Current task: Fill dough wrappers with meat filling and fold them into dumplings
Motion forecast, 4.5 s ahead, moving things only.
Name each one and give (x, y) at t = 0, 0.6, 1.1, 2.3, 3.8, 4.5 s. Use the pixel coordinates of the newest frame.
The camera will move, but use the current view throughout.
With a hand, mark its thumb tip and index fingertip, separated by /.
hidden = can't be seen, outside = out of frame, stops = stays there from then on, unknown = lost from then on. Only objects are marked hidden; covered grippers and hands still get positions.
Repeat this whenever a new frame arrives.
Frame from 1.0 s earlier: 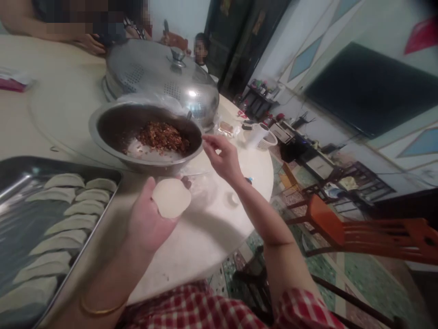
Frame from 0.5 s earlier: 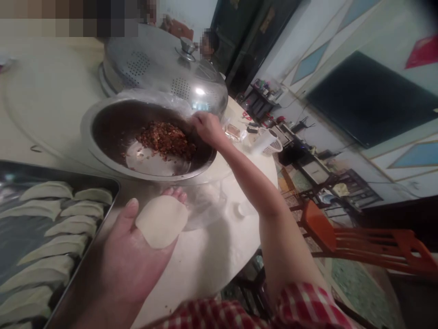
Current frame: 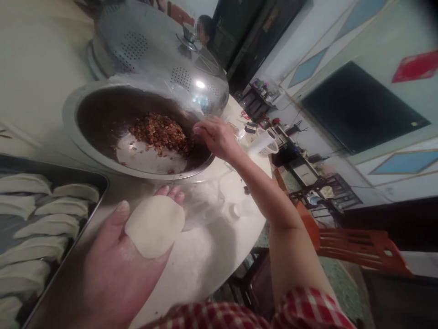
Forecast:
round dough wrapper: (155, 226) (152, 221) (152, 216) (156, 213) (160, 224) (158, 223)
metal spoon: (194, 140) (192, 147) (178, 151) (190, 217) (192, 147) (169, 152)
left hand: (129, 207)/(159, 195) (124, 208)/(154, 189) (123, 204)/(156, 187) (122, 196)/(160, 181) (135, 205)/(165, 191) (133, 206)/(162, 191)
right hand: (193, 128)/(189, 134) (197, 130)/(194, 139) (188, 125)/(190, 137) (248, 215)/(228, 218) (193, 128)/(195, 142) (174, 129)/(176, 141)

